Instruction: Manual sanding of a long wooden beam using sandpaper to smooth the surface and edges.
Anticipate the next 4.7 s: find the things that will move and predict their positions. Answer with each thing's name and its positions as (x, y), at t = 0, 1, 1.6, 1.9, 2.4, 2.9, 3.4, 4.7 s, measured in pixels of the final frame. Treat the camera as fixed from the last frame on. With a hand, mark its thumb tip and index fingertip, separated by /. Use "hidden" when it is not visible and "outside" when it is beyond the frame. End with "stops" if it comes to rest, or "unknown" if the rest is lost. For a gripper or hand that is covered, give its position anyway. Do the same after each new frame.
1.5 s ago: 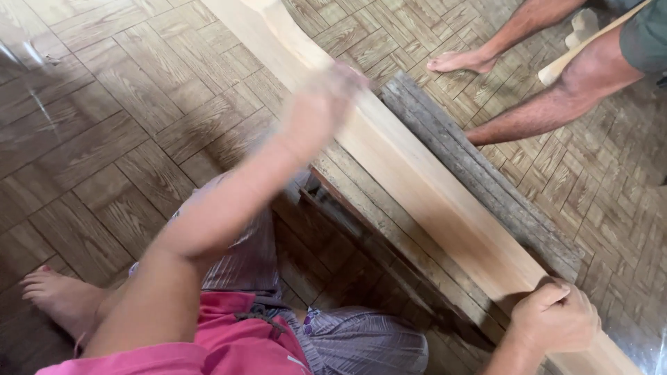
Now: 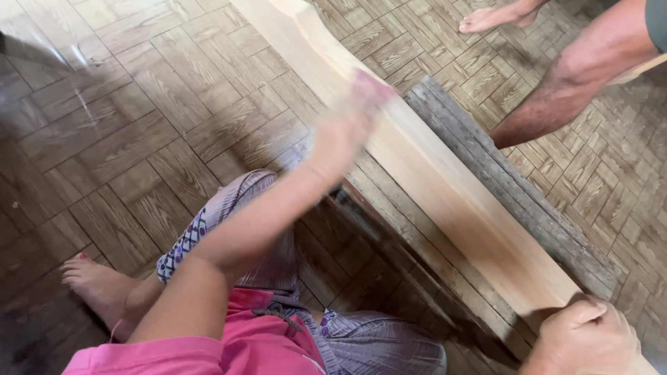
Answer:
folded reddish sandpaper: (371, 90) (531, 241) (476, 175) (489, 214) (515, 224) (564, 271) (611, 323) (525, 255)
left hand: (359, 109)/(391, 84) (516, 261)/(541, 259) (480, 193)/(488, 189) (467, 235)/(496, 223) (417, 117)/(410, 127) (418, 112)/(409, 124) (416, 110)/(405, 128) (421, 113)/(407, 121)
right hand: (596, 309)/(582, 315) (596, 306)/(584, 301) (522, 243)/(553, 223) (469, 233)/(499, 204) (516, 232)/(518, 217) (564, 266)/(553, 269) (616, 335)/(614, 318) (508, 267)/(522, 255)

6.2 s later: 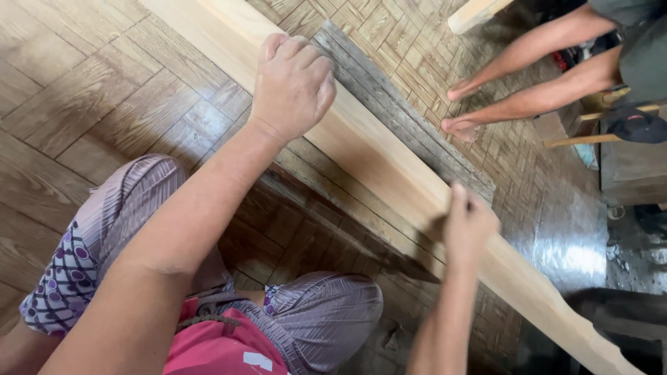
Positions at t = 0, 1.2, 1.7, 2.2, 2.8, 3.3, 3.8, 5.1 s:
folded reddish sandpaper: (465, 195) (455, 184) (554, 275) (473, 223) (522, 259) (404, 162) (466, 209) (290, 76)
left hand: (325, 71)/(319, 79) (331, 70)/(318, 82) (329, 73)/(316, 84) (333, 74)/(320, 87) (336, 73)/(325, 83) (324, 72)/(315, 79) (326, 75)/(319, 82) (292, 103)/(298, 48)
right hand: (459, 185)/(456, 212) (453, 185)/(447, 172) (557, 282)/(550, 262) (457, 234)/(467, 221) (517, 268)/(530, 261) (413, 170)/(397, 202) (465, 210)/(459, 191) (488, 217)/(473, 227)

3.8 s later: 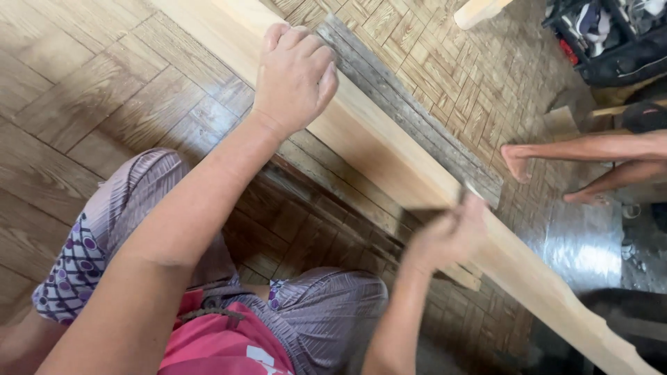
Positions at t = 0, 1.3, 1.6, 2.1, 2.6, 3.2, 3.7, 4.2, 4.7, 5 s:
folded reddish sandpaper: (472, 199) (293, 67) (421, 194) outside outside (286, 14) (354, 94) outside outside outside
left hand: (329, 64)/(322, 72) (295, 94)/(300, 39) (423, 214)/(439, 201) outside (443, 179)/(440, 182) (312, 12)/(286, 38) (368, 123)/(375, 110) outside outside (241, 5)/outside
right hand: (470, 200)/(464, 180) (495, 208)/(480, 219) (497, 218)/(478, 217) (500, 219)/(476, 217) (500, 216)/(475, 203) (501, 225)/(476, 208) (496, 220)/(481, 210) (494, 215)/(487, 224) (491, 217)/(483, 216) (495, 220)/(487, 224)

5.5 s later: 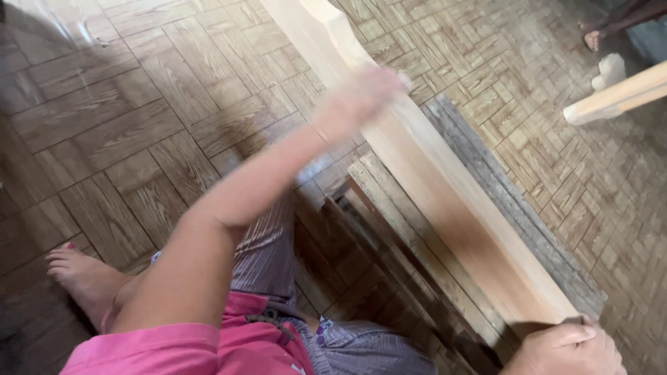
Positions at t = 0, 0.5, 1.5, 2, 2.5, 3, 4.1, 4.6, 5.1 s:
folded reddish sandpaper: (394, 82) hidden hidden (523, 244) (366, 61) (512, 256) (417, 125) (366, 47) (432, 139)
left hand: (398, 92)/(404, 97) (380, 29)/(358, 37) (374, 34)/(361, 41) (527, 269)/(523, 258) (370, 73)/(375, 60) (502, 275)/(524, 271) (424, 139)/(441, 136) (376, 53)/(377, 41) (427, 156)/(449, 157)

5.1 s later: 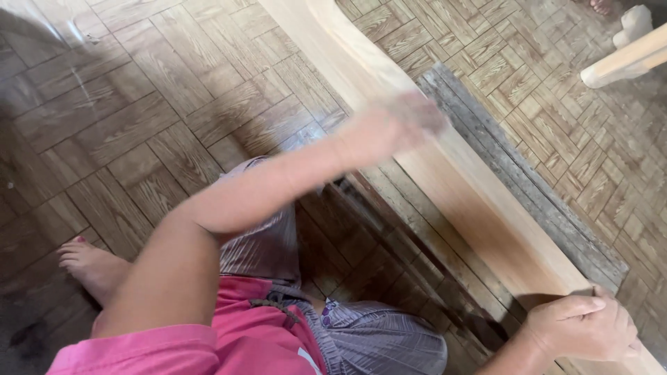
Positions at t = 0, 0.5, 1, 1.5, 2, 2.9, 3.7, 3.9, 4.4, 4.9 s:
folded reddish sandpaper: (425, 112) (477, 180) (531, 250) (385, 55) (394, 64) (411, 80) (535, 218) (531, 220) (635, 336) (532, 229)
right hand: (606, 306)/(588, 286) (612, 310)/(591, 289) (608, 306)/(588, 288) (610, 311)/(588, 288) (655, 370)/(634, 346) (657, 372)/(638, 349) (528, 242)/(547, 211) (501, 223)/(523, 203) (625, 322)/(634, 314) (529, 220)/(530, 213)

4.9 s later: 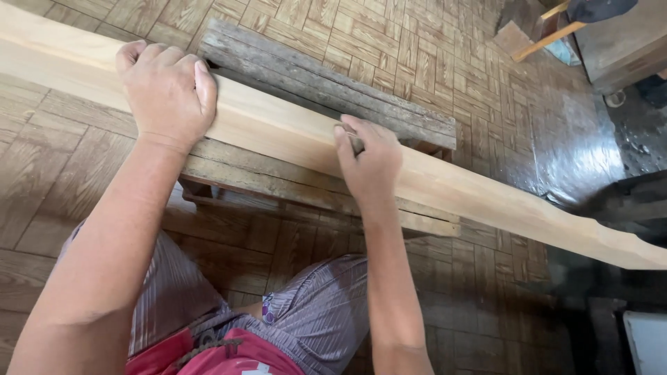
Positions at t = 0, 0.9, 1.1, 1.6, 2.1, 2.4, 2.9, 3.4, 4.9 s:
folded reddish sandpaper: (352, 136) (399, 152) (417, 164) (490, 180) (509, 192) (440, 158) (389, 142) (402, 142) (233, 76)
left hand: (199, 66)/(195, 87) (195, 63)/(190, 84) (198, 67)/(192, 90) (193, 60)/(189, 85) (195, 64)/(191, 88) (195, 65)/(193, 85) (195, 68)/(192, 90) (181, 62)/(186, 88) (209, 68)/(201, 26)
right hand: (343, 131)/(345, 123) (398, 164)/(394, 150) (406, 182)/(410, 160) (486, 184)/(484, 177) (505, 201)/(506, 186) (446, 164)/(434, 154) (384, 158)/(376, 145) (403, 148)/(394, 143) (283, 73)/(271, 66)

